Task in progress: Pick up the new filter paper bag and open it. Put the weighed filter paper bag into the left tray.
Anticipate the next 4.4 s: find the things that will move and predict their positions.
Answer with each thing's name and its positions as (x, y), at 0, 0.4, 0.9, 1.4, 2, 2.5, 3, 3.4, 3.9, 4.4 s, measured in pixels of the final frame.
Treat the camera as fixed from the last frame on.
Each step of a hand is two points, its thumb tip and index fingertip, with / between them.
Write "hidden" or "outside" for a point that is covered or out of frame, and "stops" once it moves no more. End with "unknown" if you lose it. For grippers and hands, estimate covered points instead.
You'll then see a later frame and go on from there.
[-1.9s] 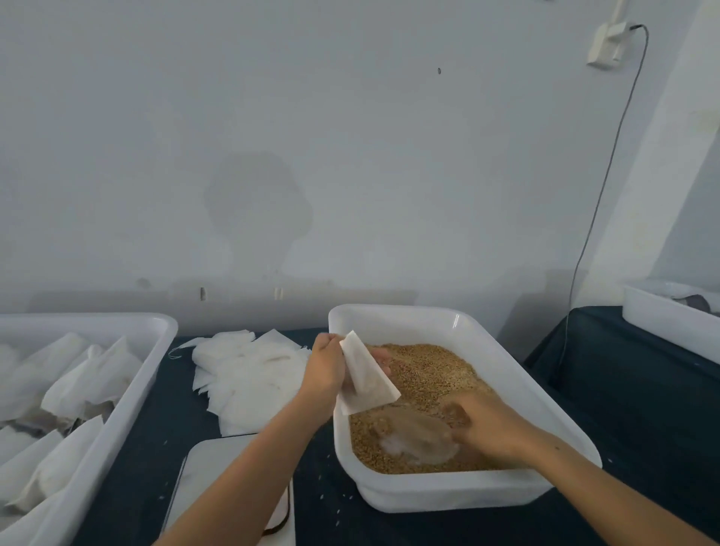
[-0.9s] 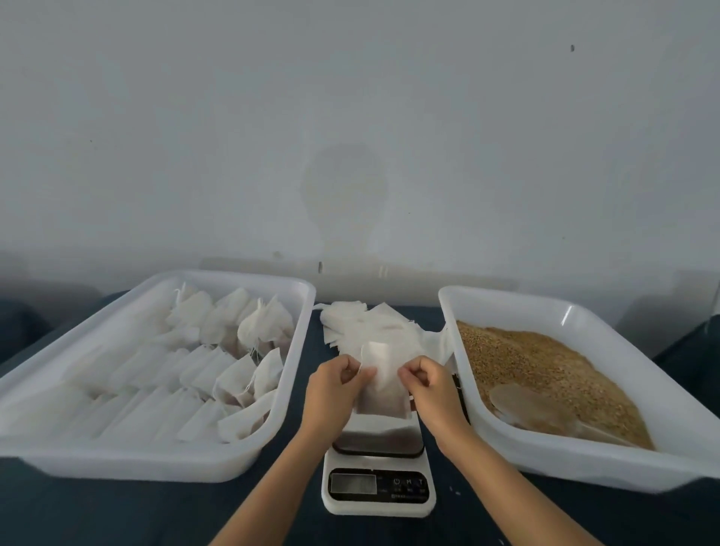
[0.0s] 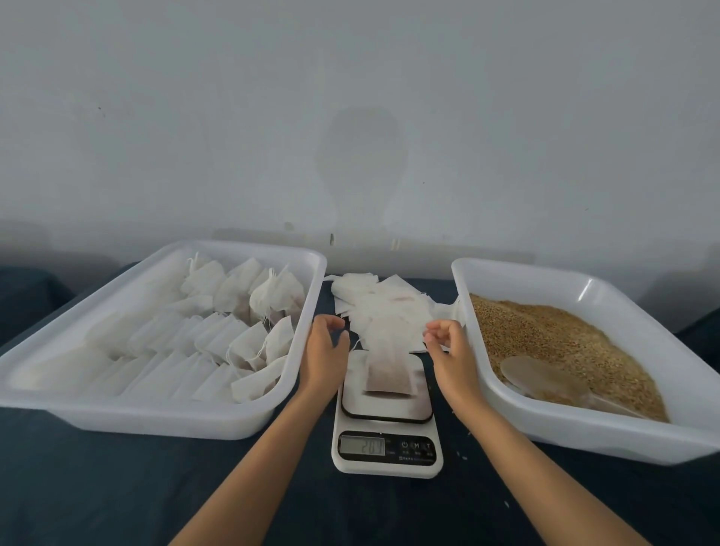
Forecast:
white filter paper bag: (389, 366) (389, 366) (389, 370) (376, 309) (224, 282) (218, 305) (207, 312) stops
white filter paper bag: hidden hidden hidden hidden hidden hidden hidden hidden (442, 267) (574, 316)
left hand: (342, 330)/(342, 322) (344, 335)/(345, 326) (393, 355)/(364, 336) (384, 315)/(370, 306) (222, 272)/(221, 271) (204, 309)/(205, 303) (263, 272)/(263, 271) (276, 264)/(278, 268) (414, 271)/(409, 271) (543, 300)/(543, 324)
right hand: (427, 333)/(426, 327) (427, 336)/(425, 329) (397, 343)/(406, 334) (380, 307)/(385, 292) (278, 279)/(267, 266) (267, 296)/(252, 291) (364, 328)/(383, 308) (377, 333)/(383, 327) (447, 248)/(465, 262) (596, 294)/(576, 292)

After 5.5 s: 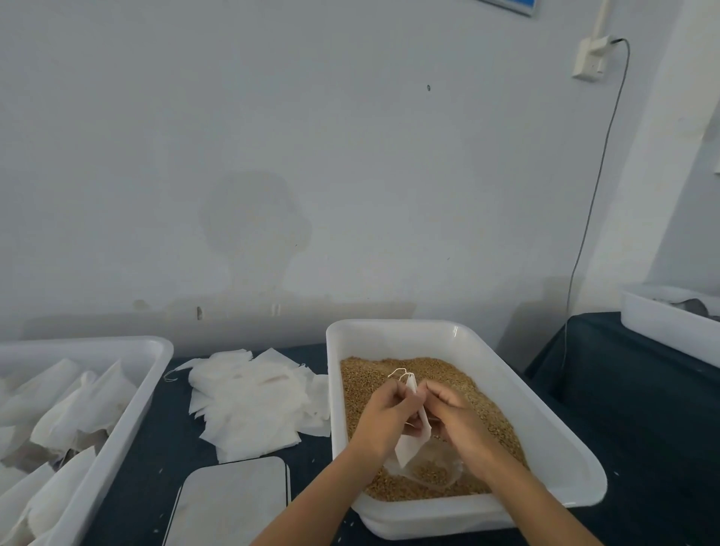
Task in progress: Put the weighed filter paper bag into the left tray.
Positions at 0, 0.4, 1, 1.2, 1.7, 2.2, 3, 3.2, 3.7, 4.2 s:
white filter paper bag: (413, 426) (409, 397) (383, 376) (386, 377) (389, 380) (395, 388) (400, 430) (412, 420) (414, 423) (403, 441)
clear plastic scoop: (436, 464) (436, 464) (430, 453) (453, 447) (512, 446) (438, 476) (469, 410) (471, 413) (467, 406) (466, 407)
left hand: (423, 393)/(414, 408) (395, 398)/(408, 400) (382, 387)/(390, 392) (373, 382)/(386, 378) (380, 386)/(389, 377) (382, 394)/(387, 383) (403, 402)/(402, 410) (407, 405)/(405, 413) (413, 399)/(407, 412) (402, 398)/(402, 416)
right hand: (414, 390)/(412, 411) (420, 392)/(426, 414) (468, 459)/(472, 455) (490, 436)/(490, 434) (540, 401)/(526, 410) (464, 464)/(450, 467) (517, 402)/(504, 406) (516, 395)/(501, 398) (509, 373)/(492, 378) (512, 388)/(500, 396)

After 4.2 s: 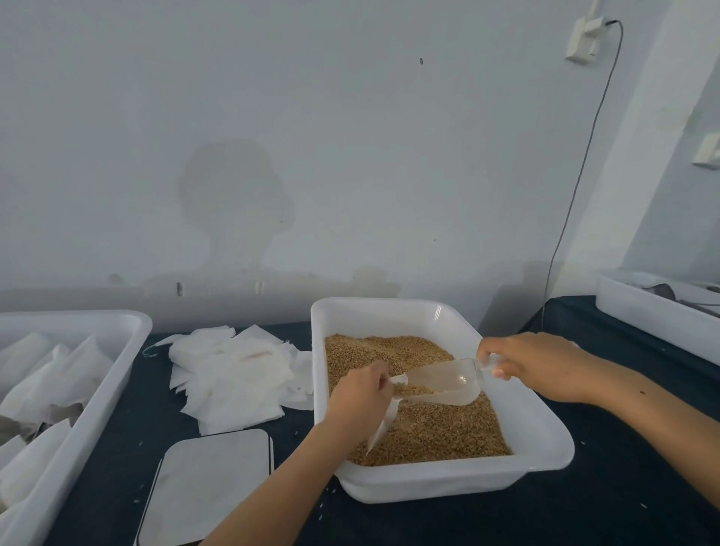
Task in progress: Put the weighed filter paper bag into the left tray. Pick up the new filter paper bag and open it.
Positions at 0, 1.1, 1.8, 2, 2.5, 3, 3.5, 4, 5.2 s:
white filter paper bag: (386, 414) (390, 399) (282, 374) (235, 405) (216, 450) (214, 455) (214, 455) (205, 417) outside
clear plastic scoop: (448, 382) (415, 410) stops
left hand: (385, 373)/(385, 390) (395, 368)/(391, 374) (263, 357)/(247, 388) (212, 387)/(201, 415) (194, 437)/(182, 441) (167, 427)/(154, 415) (181, 431)/(166, 417) (211, 402)/(192, 385) outside
right hand: (492, 364)/(480, 370) (397, 409)/(392, 370) (299, 353)/(298, 360) (255, 391)/(265, 407) (234, 430)/(246, 446) (261, 401)/(255, 388) (255, 408)/(251, 396) (202, 396)/(203, 377) (177, 366)/(154, 357)

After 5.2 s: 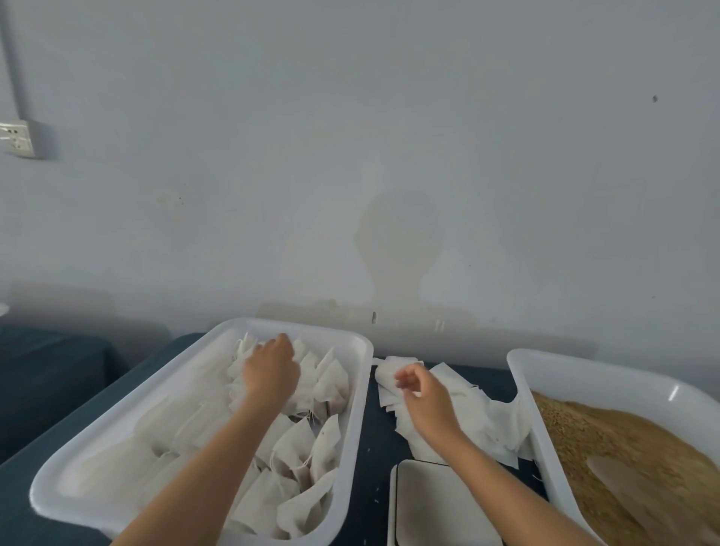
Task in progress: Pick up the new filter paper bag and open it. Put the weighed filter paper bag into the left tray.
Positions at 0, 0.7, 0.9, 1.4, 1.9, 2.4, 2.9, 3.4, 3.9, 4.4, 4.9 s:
white filter paper bag: hidden hidden hidden (504, 362) (667, 476) (652, 499) (661, 505) (625, 460) (606, 446) stops
clear plastic scoop: (647, 503) (647, 503) (647, 503) (647, 503) (647, 503) (647, 503) (647, 503) (647, 503) (696, 511) outside (679, 536)
left hand: (282, 360)/(285, 350) (342, 368)/(348, 368) (347, 367)/(353, 367) (469, 374)/(454, 364) (639, 446)/(633, 453) (657, 455)/(655, 479) (662, 483)/(659, 493) (606, 451)/(625, 473) (603, 445)/(606, 446) (592, 435)/(612, 441) (596, 441)/(608, 434)
right hand: (410, 393)/(396, 381) (421, 434)/(424, 428) (432, 435)/(433, 436) (527, 353)/(528, 364) (671, 453)/(669, 461) (659, 453)/(647, 482) (647, 469)/(651, 493) (690, 475)/(685, 492) outside outside outside/(714, 545)

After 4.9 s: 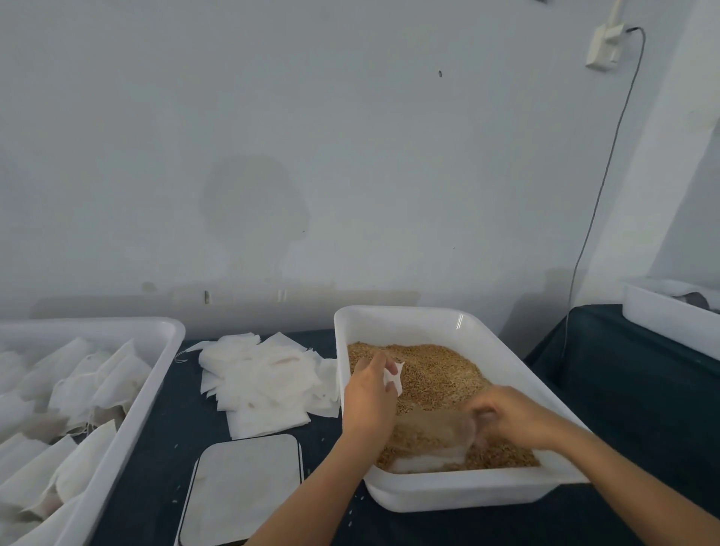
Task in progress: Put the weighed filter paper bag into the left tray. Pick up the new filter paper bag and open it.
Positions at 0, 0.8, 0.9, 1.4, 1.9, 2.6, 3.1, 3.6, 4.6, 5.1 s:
white filter paper bag: (393, 378) (412, 409) (411, 406) (409, 421) (405, 401) (415, 406) (401, 395) (317, 385) (248, 455) (248, 455)
clear plastic scoop: (439, 432) (460, 391) (458, 390) (462, 379) (480, 396) (446, 431) (440, 422) stops
left hand: (385, 374)/(393, 365) (404, 402)/(406, 386) (407, 400)/(407, 395) (402, 395)/(407, 397) (378, 367)/(382, 366) (390, 361)/(394, 372) (382, 355)/(391, 366) (302, 376)/(291, 410) (202, 429)/(189, 414) (198, 432)/(191, 416)
right hand: (469, 440)/(456, 432) (496, 379)/(495, 381) (497, 373)/(498, 376) (498, 343)/(481, 346) (526, 386)/(528, 395) (459, 421)/(440, 400) (402, 402)/(400, 397) (322, 376)/(322, 366) (292, 416)/(288, 397) (297, 415)/(288, 400)

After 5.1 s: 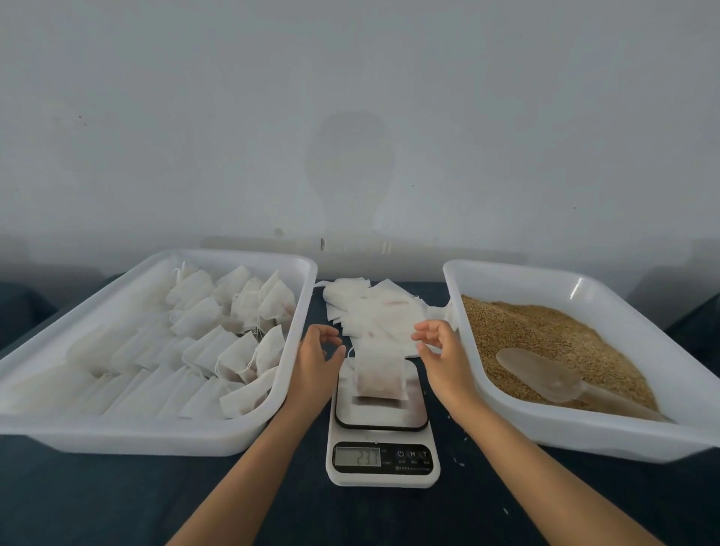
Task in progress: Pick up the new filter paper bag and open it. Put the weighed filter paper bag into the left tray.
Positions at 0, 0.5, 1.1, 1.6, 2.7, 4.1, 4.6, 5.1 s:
white filter paper bag: (380, 369) (383, 372) (316, 287) (224, 321) (216, 322) stops
white filter paper bag: hidden hidden hidden hidden hidden (565, 321) (570, 338) (559, 359)
left hand: (341, 344)/(336, 331) (363, 351)/(354, 329) (314, 273)/(309, 271) (225, 312)/(214, 302) (315, 285)/(319, 281) (553, 321)/(549, 317) (546, 331)/(547, 345) (568, 337)/(560, 344)
right hand: (420, 344)/(414, 329) (391, 357)/(402, 339) (328, 264)/(328, 250) (293, 296)/(273, 296) (388, 325)/(405, 309) (556, 302)/(557, 319) (585, 322)/(564, 321) (547, 324)/(545, 351)

